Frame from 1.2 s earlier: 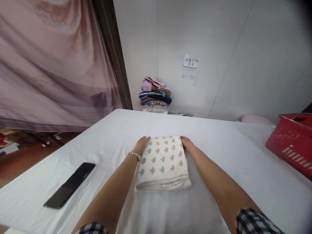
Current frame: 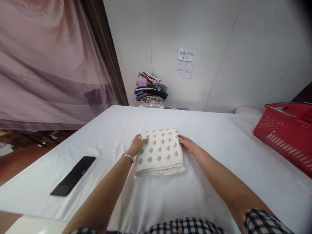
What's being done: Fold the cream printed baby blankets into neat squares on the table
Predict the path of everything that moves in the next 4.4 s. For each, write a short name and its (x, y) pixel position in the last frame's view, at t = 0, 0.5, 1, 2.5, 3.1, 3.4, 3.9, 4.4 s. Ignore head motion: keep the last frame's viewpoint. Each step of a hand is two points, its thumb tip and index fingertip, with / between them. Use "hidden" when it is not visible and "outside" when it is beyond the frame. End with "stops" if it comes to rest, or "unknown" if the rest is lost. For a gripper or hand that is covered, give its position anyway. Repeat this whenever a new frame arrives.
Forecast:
cream printed baby blanket: (160, 151) (160, 151) (160, 152) (160, 153) (160, 153) (160, 153) (159, 152) (157, 142)
left hand: (149, 139)/(141, 135) (148, 143)/(139, 140) (146, 153)/(140, 148) (156, 160)/(151, 150) (157, 142)/(151, 135) (156, 142)/(151, 136) (147, 142)/(142, 144) (150, 127)/(145, 126)
right hand: (176, 143)/(175, 135) (181, 146)/(183, 142) (181, 161)/(184, 150) (161, 142)/(167, 133) (163, 144)/(169, 135) (165, 142)/(168, 135) (180, 149)/(183, 145) (172, 152)/(173, 148)

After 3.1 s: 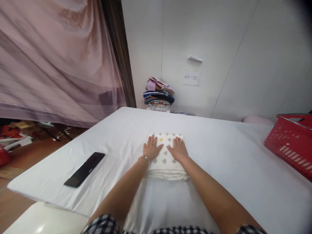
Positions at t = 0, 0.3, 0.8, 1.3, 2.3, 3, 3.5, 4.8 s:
cream printed baby blanket: (166, 155) (166, 155) (165, 155) (163, 144) (164, 146) (163, 150) (162, 150) (159, 149)
left hand: (163, 144)/(158, 137) (162, 145)/(157, 138) (153, 143)/(149, 146) (157, 130)/(153, 128) (167, 155)/(168, 150) (166, 179)/(168, 168) (147, 157)/(148, 157) (153, 162)/(154, 164)
right hand: (169, 147)/(175, 139) (171, 145)/(174, 139) (186, 153)/(189, 150) (178, 155)/(178, 152) (176, 164)/(173, 160) (176, 164)/(173, 163) (171, 164)/(169, 160) (164, 158)/(163, 161)

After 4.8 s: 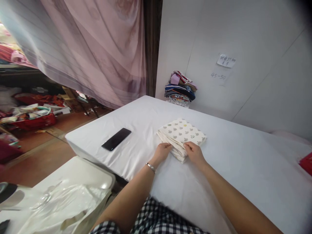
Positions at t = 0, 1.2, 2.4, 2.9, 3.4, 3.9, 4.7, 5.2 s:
left hand: (173, 145)/(173, 149) (169, 144)/(169, 142) (172, 143)/(166, 146) (172, 143)/(167, 146) (168, 138)/(166, 145) (167, 137)/(167, 138) (162, 131)/(158, 126) (169, 137)/(170, 132)
right hand: (185, 145)/(183, 147) (178, 153)/(176, 146) (180, 151)/(178, 144) (180, 152)/(176, 147) (184, 151)/(177, 145) (178, 153)/(174, 149) (172, 162)/(171, 148) (181, 139)/(183, 130)

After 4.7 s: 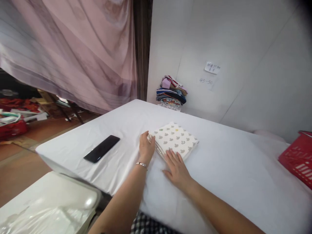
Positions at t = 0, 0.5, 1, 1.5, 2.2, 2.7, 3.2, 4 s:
cream printed baby blanket: (175, 140) (172, 141) (172, 143) (180, 147) (188, 151) (185, 151) (186, 151) (186, 154)
left hand: (154, 137)/(150, 131) (162, 143)/(162, 137) (161, 143)/(157, 134) (161, 141)/(152, 133) (163, 140)/(163, 137) (168, 145)/(164, 138) (164, 145)/(162, 144) (163, 161)/(162, 162)
right hand: (165, 170)/(164, 155) (174, 145)/(176, 135) (183, 137)/(183, 133) (195, 145)/(195, 147) (206, 149)/(199, 150) (191, 169)/(189, 155) (179, 156)/(180, 160) (177, 159)/(173, 156)

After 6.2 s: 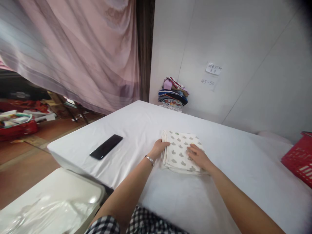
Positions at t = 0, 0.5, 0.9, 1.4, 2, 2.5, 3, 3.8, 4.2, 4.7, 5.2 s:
left hand: (169, 143)/(167, 143) (164, 140)/(162, 139) (164, 140)/(162, 140) (160, 139)/(161, 140) (157, 145)/(155, 149) (159, 156)/(158, 159) (158, 155)/(156, 159) (158, 154)/(155, 161) (157, 151)/(155, 159) (157, 154)/(155, 156) (158, 153)/(153, 148)
right hand: (188, 152)/(187, 147) (197, 147)/(200, 146) (196, 152)/(200, 147) (165, 164)/(163, 153) (174, 147)/(172, 150) (175, 149)/(172, 149) (169, 159)/(164, 153) (171, 154)/(167, 149) (164, 165)/(159, 157) (185, 165)/(180, 159) (204, 182)/(200, 165)

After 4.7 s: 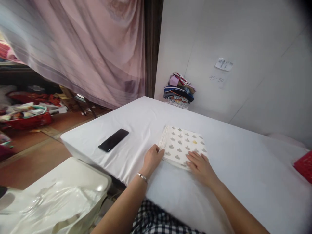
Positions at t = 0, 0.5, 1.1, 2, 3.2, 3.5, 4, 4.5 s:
cream printed baby blanket: (184, 147) (184, 150) (185, 148) (212, 163) (192, 153) (192, 153) (190, 153) (189, 152)
left hand: (162, 150)/(160, 152) (162, 149)/(158, 144) (167, 139)/(160, 132) (187, 161)/(191, 161) (175, 147)/(175, 154) (169, 148)/(174, 156) (169, 138)/(169, 140) (182, 129)/(180, 131)
right hand: (189, 163)/(185, 156) (208, 181)/(205, 164) (206, 173)/(202, 158) (206, 124)/(203, 121) (201, 144)/(201, 138) (203, 144)/(201, 139) (218, 153)/(218, 151) (215, 143)/(216, 143)

